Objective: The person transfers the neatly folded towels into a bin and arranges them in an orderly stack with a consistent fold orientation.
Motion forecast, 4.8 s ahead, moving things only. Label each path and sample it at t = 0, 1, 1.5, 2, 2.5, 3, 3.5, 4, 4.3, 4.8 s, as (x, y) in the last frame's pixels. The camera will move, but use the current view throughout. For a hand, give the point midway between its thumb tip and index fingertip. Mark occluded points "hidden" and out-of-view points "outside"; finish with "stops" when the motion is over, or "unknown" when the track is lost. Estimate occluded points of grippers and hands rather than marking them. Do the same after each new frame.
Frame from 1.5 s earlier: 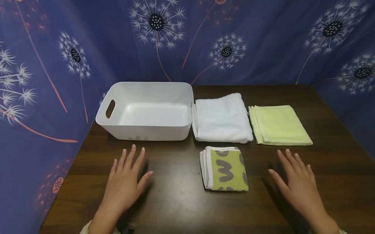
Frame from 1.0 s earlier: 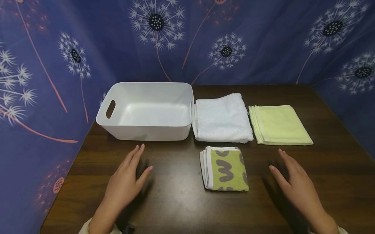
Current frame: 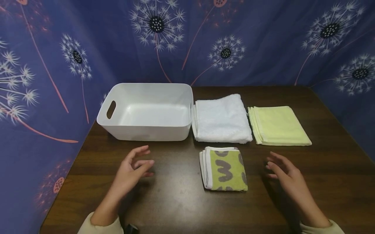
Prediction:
left hand: (152, 155) (167, 158) (175, 156) (182, 157) (188, 155) (194, 157) (202, 160) (210, 161) stops
right hand: (275, 158) (263, 157) (258, 157) (255, 156) (254, 158) (252, 158) (251, 158) (249, 159) (248, 160) (244, 162)

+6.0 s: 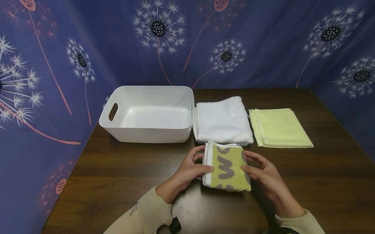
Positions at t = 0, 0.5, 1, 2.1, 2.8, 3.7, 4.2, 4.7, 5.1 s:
green towel with gray letter pattern: (226, 167) (227, 164) (226, 159) (220, 145) (215, 139) (206, 127) (201, 122) (195, 115) (190, 110)
left hand: (213, 158) (213, 154) (212, 149) (205, 134) (199, 127) (190, 118) (184, 112) (178, 106) (174, 101)
right hand: (246, 159) (248, 155) (248, 151) (244, 137) (238, 129) (229, 118) (224, 112) (218, 106) (213, 100)

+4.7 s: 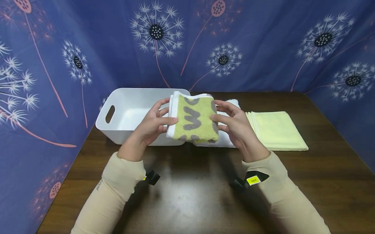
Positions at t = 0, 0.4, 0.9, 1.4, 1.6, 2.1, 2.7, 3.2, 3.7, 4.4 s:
green towel with gray letter pattern: (193, 118) (188, 112) (182, 108) (175, 105) (173, 105) (168, 102) (159, 98) (151, 95) (150, 97) (150, 98)
left hand: (177, 108) (172, 104) (167, 99) (160, 97) (159, 97) (154, 95) (146, 91) (139, 88) (138, 89) (138, 92)
right hand: (216, 109) (211, 103) (205, 98) (197, 96) (196, 95) (189, 93) (179, 89) (172, 86) (169, 89) (169, 92)

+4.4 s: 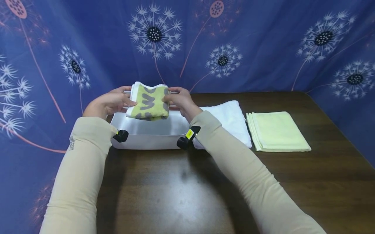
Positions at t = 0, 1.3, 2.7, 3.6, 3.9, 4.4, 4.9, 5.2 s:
green towel with gray letter pattern: (148, 101) (160, 128) stops
left hand: (137, 95) (132, 98) (158, 89) (180, 89) (189, 92) (202, 97) (211, 103) (214, 108)
right hand: (168, 94) (188, 92) (204, 87) (226, 84) (232, 85) (243, 87) (251, 90) (253, 95)

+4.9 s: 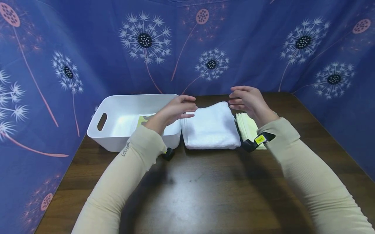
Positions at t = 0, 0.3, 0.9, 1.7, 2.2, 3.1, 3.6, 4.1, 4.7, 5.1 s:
folded white towel: (211, 127) (211, 127) (211, 127) (212, 126) (212, 126) (215, 126) (217, 123) (220, 120) (223, 115) (224, 110)
left hand: (200, 103) (202, 108) (206, 115) (199, 124) (193, 125) (196, 124) (198, 121) (201, 117) (202, 111) (203, 105)
right hand: (236, 91) (239, 95) (240, 106) (245, 116) (238, 123) (237, 123) (240, 119) (243, 116) (247, 110) (250, 106)

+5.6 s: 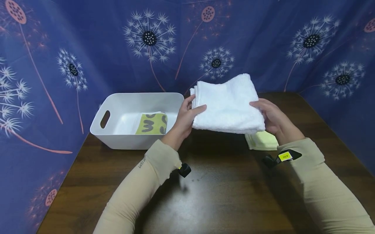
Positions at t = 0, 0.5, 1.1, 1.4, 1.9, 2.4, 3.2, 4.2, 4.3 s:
folded white towel: (227, 105) (225, 101) (222, 99) (219, 97) (213, 96) (205, 94) (193, 94) (176, 94) (174, 94)
left hand: (204, 99) (201, 95) (198, 91) (194, 89) (189, 87) (182, 86) (170, 86) (155, 85) (153, 85)
right hand: (253, 101) (250, 98) (249, 95) (245, 94) (240, 92) (233, 91) (223, 91) (207, 90) (205, 90)

